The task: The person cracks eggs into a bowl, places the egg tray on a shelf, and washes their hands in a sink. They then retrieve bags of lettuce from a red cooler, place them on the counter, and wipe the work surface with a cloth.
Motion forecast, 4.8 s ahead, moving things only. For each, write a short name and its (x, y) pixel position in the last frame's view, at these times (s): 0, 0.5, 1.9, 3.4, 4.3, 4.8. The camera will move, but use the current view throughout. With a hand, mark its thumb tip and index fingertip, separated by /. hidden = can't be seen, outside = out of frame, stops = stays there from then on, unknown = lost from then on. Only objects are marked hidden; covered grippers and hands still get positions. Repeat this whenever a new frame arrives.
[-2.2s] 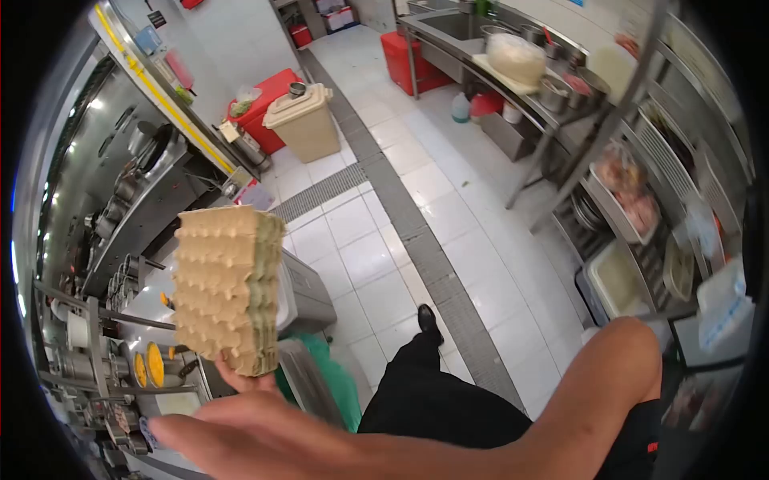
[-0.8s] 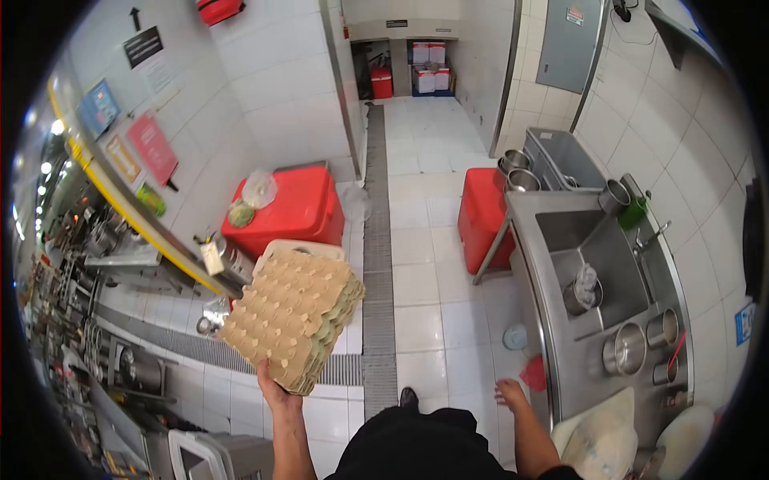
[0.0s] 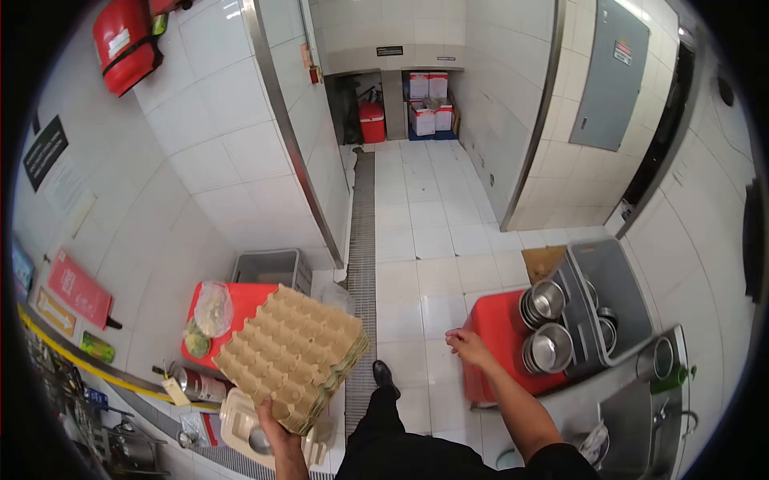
stack of cardboard egg trays: (292, 356) (343, 163) (416, 81) (440, 74) hidden hidden
left hand: (269, 398)/(271, 382) (317, 191)/(315, 192) (403, 86)/(402, 89) (446, 130)/(448, 134) (460, 184)/(458, 184) (443, 282)/(447, 292)
right hand: (448, 335)/(445, 334) (472, 320)/(470, 327) (457, 165)/(456, 168) (419, 136)/(418, 141) (373, 202)/(371, 207) (353, 220)/(352, 221)

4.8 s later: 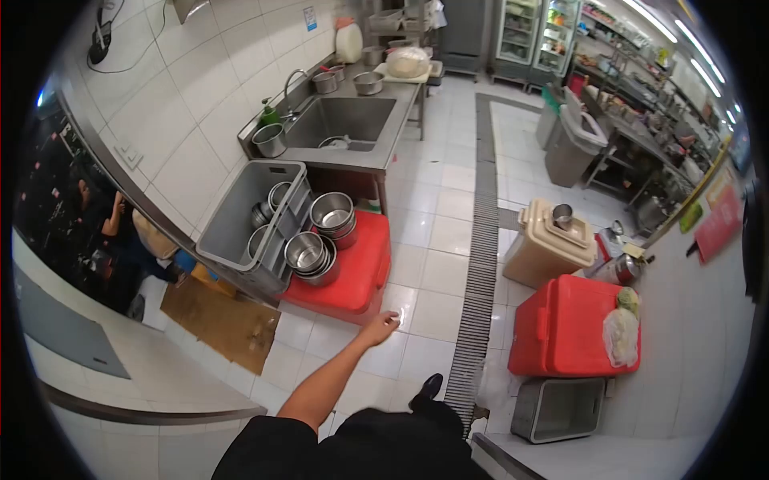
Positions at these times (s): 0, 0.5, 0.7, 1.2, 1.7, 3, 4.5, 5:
left hand: (397, 317)/(394, 311) (358, 337)/(355, 346) (397, 257)/(393, 261) (385, 137)/(381, 137) (324, 110)/(309, 107) (305, 113)/(311, 113) (403, 72)/(400, 73) (417, 60)/(413, 58)
right hand: (465, 467)/(466, 467) (541, 259)/(539, 262) (530, 248)/(530, 250) (500, 197)/(501, 201) (416, 107)/(415, 112) (306, 93)/(308, 97) (492, 131)/(497, 136) (504, 123)/(504, 126)

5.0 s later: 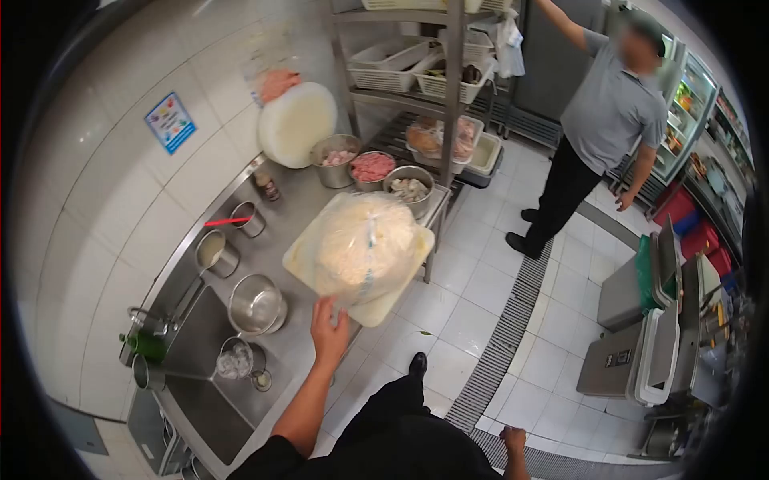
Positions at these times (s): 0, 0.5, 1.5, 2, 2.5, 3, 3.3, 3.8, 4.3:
left hand: (344, 308)/(336, 296) (488, 275)/(486, 272) (497, 270)/(490, 277) (516, 243)/(511, 247) (554, 186)/(548, 187) (563, 175)/(560, 178) (579, 176)/(577, 179) (617, 185)/(614, 186) (626, 259)/(624, 261)
right hand: (507, 427)/(503, 433) (585, 393)/(585, 399) (608, 308)/(610, 308) (609, 311)/(608, 313) (620, 256)/(620, 259) (617, 250)/(616, 250) (631, 186)/(632, 188) (620, 249)/(615, 253) (541, 249)/(535, 249)

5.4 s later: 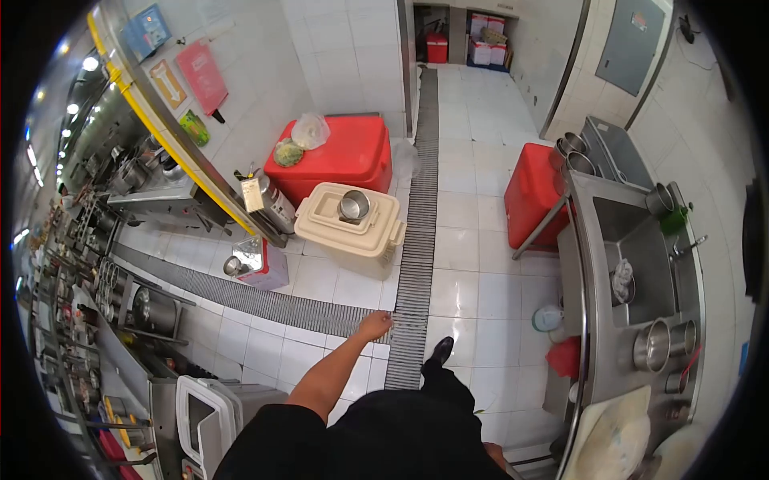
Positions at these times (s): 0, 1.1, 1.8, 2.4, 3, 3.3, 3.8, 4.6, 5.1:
small bag of dark green vegetables: (287, 152) (287, 152) (287, 152) (285, 150) (313, 151) (321, 140) (437, 153) (497, 131) (436, 134)
clear bag of pale vegetables: (310, 131) (310, 131) (310, 131) (311, 129) (315, 131) (316, 122) (413, 162) (502, 154) (418, 158)
left hand: (389, 320)/(387, 319) (418, 151)/(416, 157) (335, 141)/(319, 146) (303, 125)/(288, 126) (300, 127)/(302, 134) (308, 118)/(311, 125) (423, 144)/(426, 151) (509, 137)/(510, 143) (426, 135)/(426, 143)
right hand: (482, 438)/(480, 436) (521, 211)/(520, 216) (467, 107)/(468, 111) (427, 89)/(429, 93) (402, 88)/(403, 92) (389, 90)/(392, 93) (357, 100)/(357, 103) (398, 109)/(398, 111) (389, 97)/(390, 99)

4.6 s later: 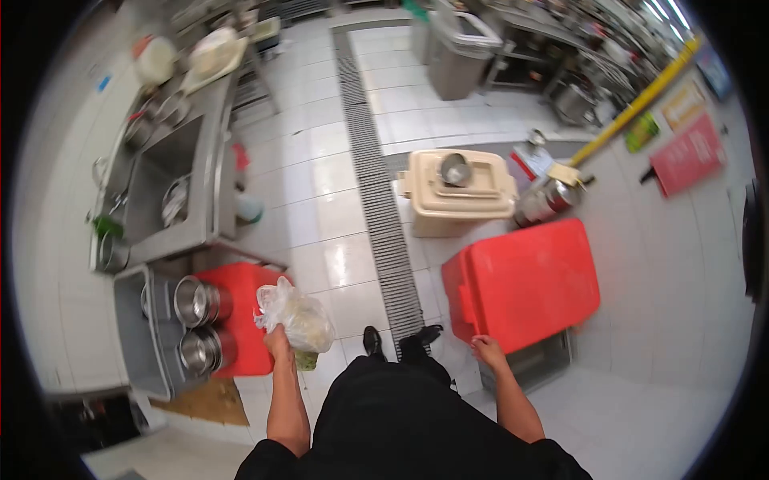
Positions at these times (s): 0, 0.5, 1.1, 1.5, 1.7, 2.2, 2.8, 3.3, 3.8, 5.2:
small bag of dark green vegetables: (305, 355) (393, 286) (498, 175) (442, 152) (425, 160) (456, 185) (445, 188) stops
clear bag of pale vegetables: (297, 317) (412, 244) (515, 146) (453, 123) (434, 128) (465, 165) (473, 152) (470, 170) stops
small steel cup: (454, 169) (454, 169) (454, 169) (454, 169) (456, 172) (529, 197) (488, 163) (484, 167) stops
red cooler lid: (529, 283) (529, 283) (529, 283) (529, 283) (529, 283) (529, 283) (529, 283) (529, 283) (532, 286) (549, 345)
left hand: (281, 320)/(281, 316) (402, 240)/(400, 237) (510, 127)/(507, 129) (457, 106)/(450, 102) (440, 108)/(432, 103) (463, 152)/(459, 152) (475, 145)/(472, 137) (505, 172)/(505, 167) (502, 243)/(487, 244) (501, 336)/(495, 331)
right hand: (474, 338)/(472, 338) (499, 379)/(496, 379) (520, 361)/(516, 361) (498, 194)/(498, 204) (476, 162)/(478, 169) (541, 195)/(542, 202) (507, 160)/(508, 167) (512, 248)/(509, 258) (501, 349)/(491, 357) (483, 377)/(475, 376)

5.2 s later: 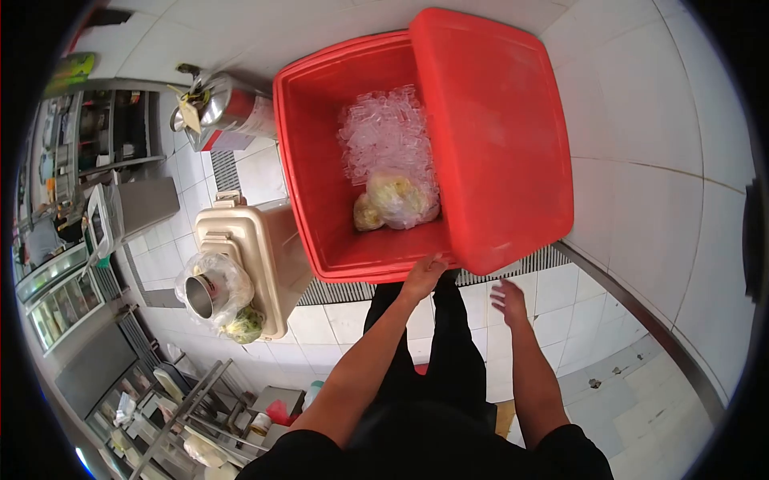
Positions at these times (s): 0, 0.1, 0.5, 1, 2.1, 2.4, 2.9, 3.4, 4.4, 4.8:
small bag of dark green vegetables: (244, 324) (244, 324) (244, 324) (244, 324) (244, 324) (244, 324) (244, 324) (244, 324) (228, 374) (211, 376)
large bag of lettuce: (402, 199) (402, 199) (402, 199) (390, 196) (365, 257) (367, 256) (363, 249) (324, 244) (267, 445) (277, 434)
small bag of lettuce: (368, 212) (368, 212) (368, 212) (368, 212) (370, 209) (382, 213) (362, 176) (283, 114) (249, 433) (266, 429)
left hand: (443, 259)/(435, 250) (415, 268)/(413, 263) (328, 293)/(332, 292) (336, 270)/(340, 267) (343, 295)/(340, 282) (344, 291)/(339, 285) (340, 292)/(338, 285) (301, 268)/(299, 258) (253, 463)/(251, 458) (264, 452)/(265, 449)
right hand: (502, 280)/(499, 277) (478, 298)/(476, 297) (396, 228)/(405, 221) (378, 211)/(384, 215) (360, 209)/(367, 206) (371, 213)/(377, 210) (354, 175)/(354, 178) (252, 115)/(230, 123) (213, 410)/(210, 399) (188, 360)/(188, 356)

